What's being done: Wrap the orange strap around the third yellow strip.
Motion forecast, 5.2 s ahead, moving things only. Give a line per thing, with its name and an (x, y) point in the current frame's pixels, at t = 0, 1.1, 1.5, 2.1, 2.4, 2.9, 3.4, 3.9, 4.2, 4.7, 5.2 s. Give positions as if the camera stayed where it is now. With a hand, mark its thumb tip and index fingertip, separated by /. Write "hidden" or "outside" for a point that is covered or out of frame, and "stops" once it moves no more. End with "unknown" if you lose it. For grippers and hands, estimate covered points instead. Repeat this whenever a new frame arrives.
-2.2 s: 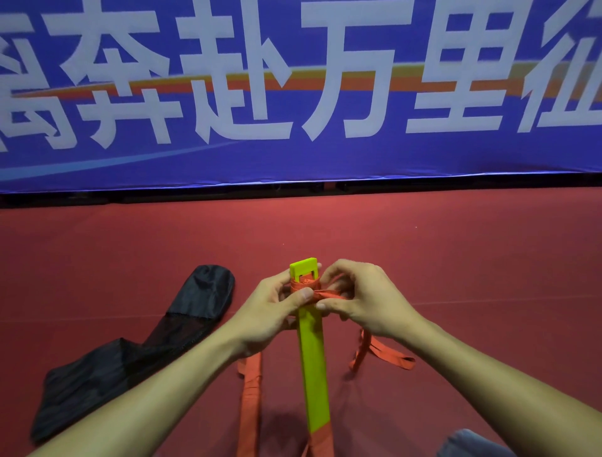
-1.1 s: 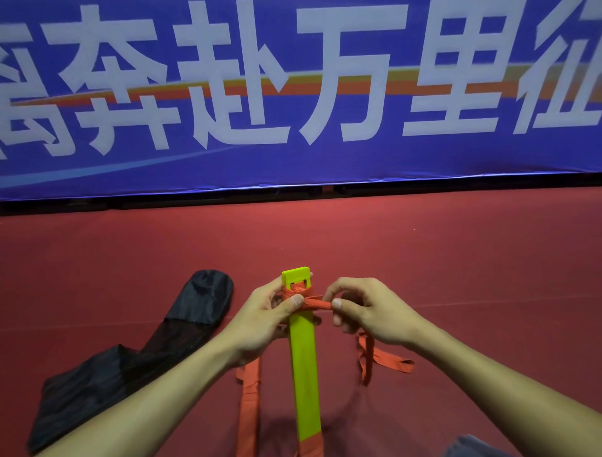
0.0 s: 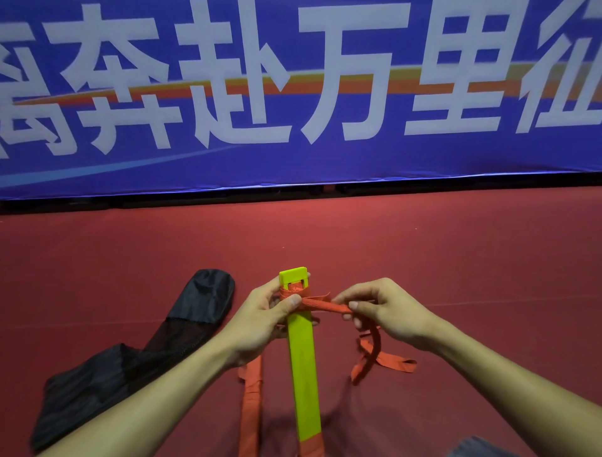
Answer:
yellow plastic strip: (303, 358) (309, 360) (307, 360) (312, 355) (319, 352) (313, 351) (310, 348) (325, 345) (328, 346) (315, 346) (314, 349)
orange strap: (322, 304) (319, 307) (319, 307) (320, 302) (320, 298) (316, 296) (314, 292) (319, 287) (320, 283) (314, 286) (319, 295)
left hand: (302, 297)/(309, 277) (311, 302)/(318, 288) (310, 310)/(314, 287) (307, 303)/(299, 257) (311, 295)/(315, 253) (324, 323)/(317, 250) (317, 314)/(315, 249) (327, 316)/(324, 253) (325, 286)/(329, 272) (312, 283)/(316, 272) (312, 288)/(311, 280)
right hand: (351, 304)/(332, 305) (330, 305)/(323, 297) (332, 306)/(334, 310) (332, 301)/(339, 303) (331, 297)/(337, 300) (325, 298)/(331, 301) (324, 294)/(327, 299) (320, 297)/(327, 294) (317, 297)/(326, 296) (324, 290)/(332, 287) (321, 300)/(332, 303)

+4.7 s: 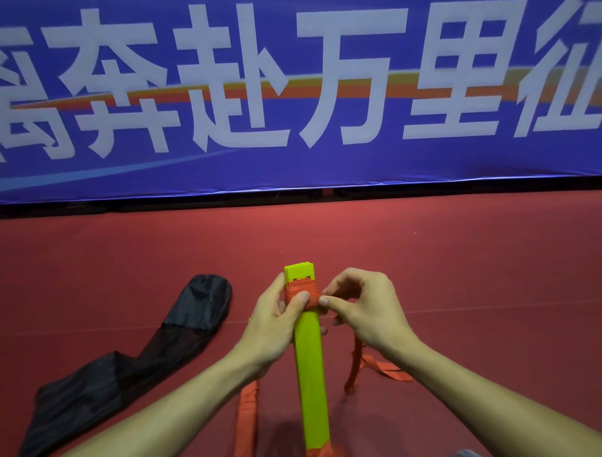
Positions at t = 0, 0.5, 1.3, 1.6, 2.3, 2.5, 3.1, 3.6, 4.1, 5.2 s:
yellow plastic strip: (309, 358) (308, 361) (317, 358) (313, 356) (305, 354) (301, 354) (306, 358) (309, 355) (314, 355) (292, 352)
left hand: (307, 292)/(311, 281) (307, 297)/(306, 288) (311, 295)/(302, 254) (313, 289)/(323, 264) (323, 322)/(312, 253) (316, 319)/(308, 257) (317, 324)/(307, 266) (316, 321)/(308, 272) (319, 300)/(318, 278) (308, 298)/(291, 260)
right hand: (319, 299)/(328, 296) (316, 309)/(327, 313) (322, 300)/(315, 302) (325, 294)/(324, 303) (321, 293)/(319, 296) (329, 295)/(332, 295) (339, 305)/(326, 310) (322, 299)/(324, 306) (317, 295)/(336, 312) (349, 304)/(327, 299)

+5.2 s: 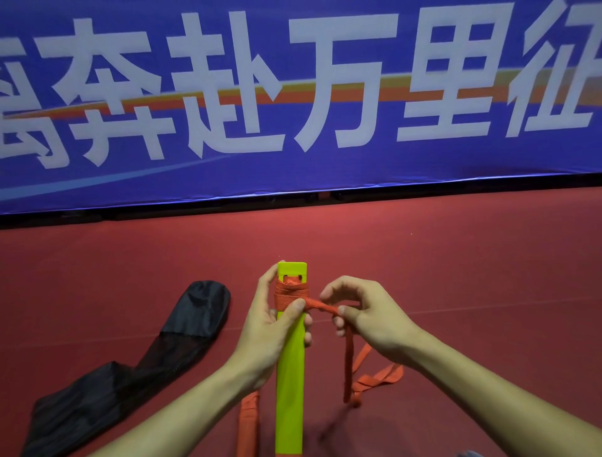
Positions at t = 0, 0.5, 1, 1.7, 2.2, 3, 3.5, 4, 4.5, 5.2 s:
yellow plastic strip: (292, 358) (298, 360) (303, 357) (310, 357) (314, 358) (304, 356) (306, 358) (311, 358) (307, 357) (313, 356)
orange strap: (301, 296) (304, 297) (312, 293) (307, 298) (309, 300) (308, 293) (309, 293) (316, 290) (305, 299) (308, 296)
left hand: (306, 303)/(289, 265) (318, 306)/(294, 258) (315, 302)/(309, 263) (317, 322)/(304, 265) (315, 325)/(305, 273) (311, 299)/(296, 264) (313, 301)/(294, 259) (331, 339)/(310, 259) (314, 329)/(301, 266) (315, 327)/(305, 267)
right hand: (347, 308)/(325, 303) (317, 308)/(333, 318) (323, 302)/(340, 307) (322, 300)/(323, 305) (320, 303)/(332, 313) (324, 301)/(326, 309) (315, 305)/(320, 315) (309, 299)/(328, 310) (330, 300)/(323, 304) (319, 297)/(347, 306)

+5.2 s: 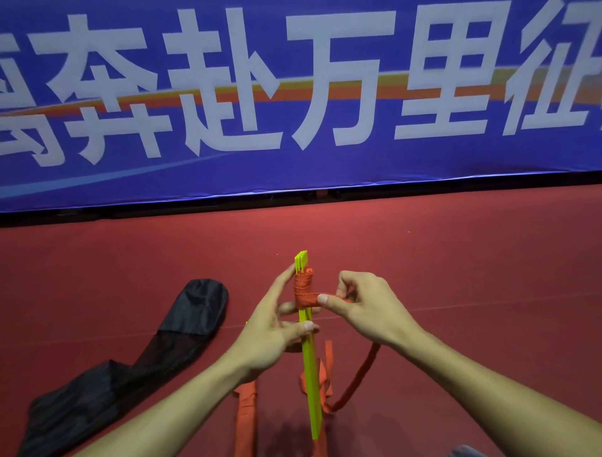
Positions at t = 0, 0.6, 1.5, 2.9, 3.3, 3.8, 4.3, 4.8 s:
yellow plastic strip: (309, 353) (303, 331) (276, 327) (296, 316) (292, 319) (291, 321) (275, 325) (274, 328)
orange strap: (305, 294) (306, 253) (278, 247) (293, 238) (288, 245) (287, 240) (277, 244) (280, 246)
left hand: (312, 325)/(302, 265) (304, 289)/(304, 241) (278, 249)/(257, 210) (311, 276)/(280, 210) (296, 275)/(278, 222) (286, 250)/(290, 244) (276, 249)/(274, 248) (278, 252)/(273, 252)
right hand: (316, 295)/(344, 303) (314, 261)/(326, 268) (318, 250)/(301, 243) (291, 250)/(300, 263) (304, 253)/(308, 263) (294, 251)/(313, 273) (315, 254)/(298, 256) (297, 253)/(328, 265)

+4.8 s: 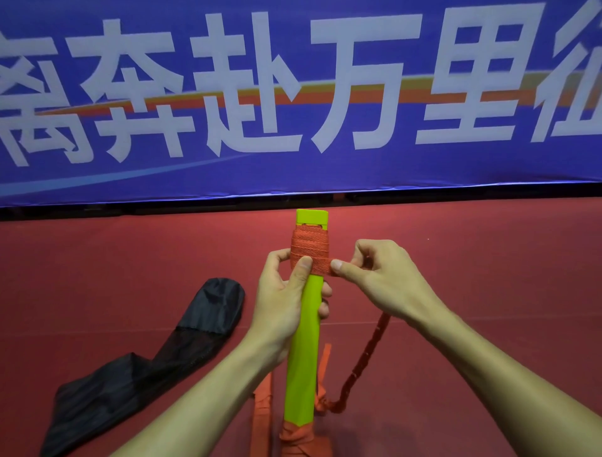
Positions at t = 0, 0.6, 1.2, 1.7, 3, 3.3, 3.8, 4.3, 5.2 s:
yellow plastic strip: (305, 335) (313, 332) (310, 329) (311, 329) (310, 328) (304, 328) (307, 330) (304, 333) (327, 332)
orange strap: (312, 253) (313, 250) (314, 246) (320, 242) (312, 247) (323, 247) (312, 249) (312, 255) (325, 254)
left hand: (311, 258)/(304, 258) (315, 255)/(302, 228) (320, 278)/(311, 230) (324, 258)/(313, 234) (313, 258)/(300, 222) (334, 284)/(316, 226) (327, 291)/(294, 225) (323, 296)/(297, 231) (323, 292)/(320, 246)
right hand: (329, 260)/(361, 274) (330, 264)/(368, 268) (330, 259)/(343, 267) (321, 255)/(347, 279) (320, 255)/(331, 265) (329, 257)/(343, 269) (336, 262)/(334, 260) (342, 258)/(345, 276) (334, 264)/(356, 279)

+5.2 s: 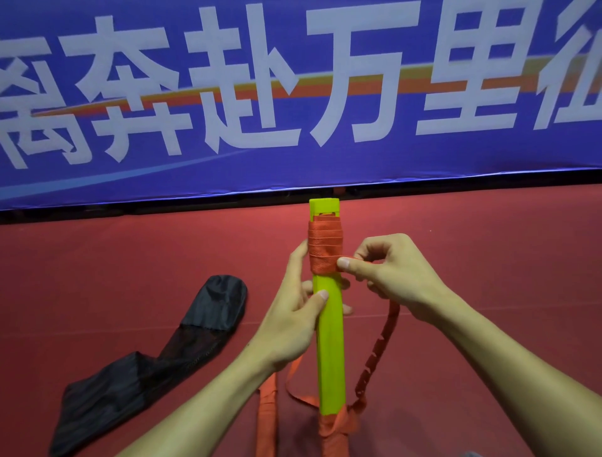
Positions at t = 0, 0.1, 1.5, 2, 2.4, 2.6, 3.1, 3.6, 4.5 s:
yellow plastic strip: (329, 327) (328, 327) (309, 330) (320, 330) (325, 325) (325, 328) (310, 328) (307, 329) (333, 324)
orange strap: (325, 248) (324, 247) (311, 253) (317, 251) (326, 242) (324, 247) (311, 248) (312, 249) (334, 240)
left hand: (324, 287)/(320, 240) (322, 285)/(320, 239) (324, 285)/(298, 227) (325, 285)/(311, 234) (326, 276)/(309, 223) (339, 284)/(312, 228) (331, 290)/(292, 221) (329, 290)/(297, 224) (334, 280)/(316, 222)
right hand: (334, 258)/(358, 273) (336, 256)/(357, 270) (335, 259)/(344, 273) (334, 252)/(366, 269) (337, 250)/(351, 264) (332, 260)/(351, 269) (334, 261)/(337, 255) (329, 259)/(335, 274) (337, 252)/(357, 272)

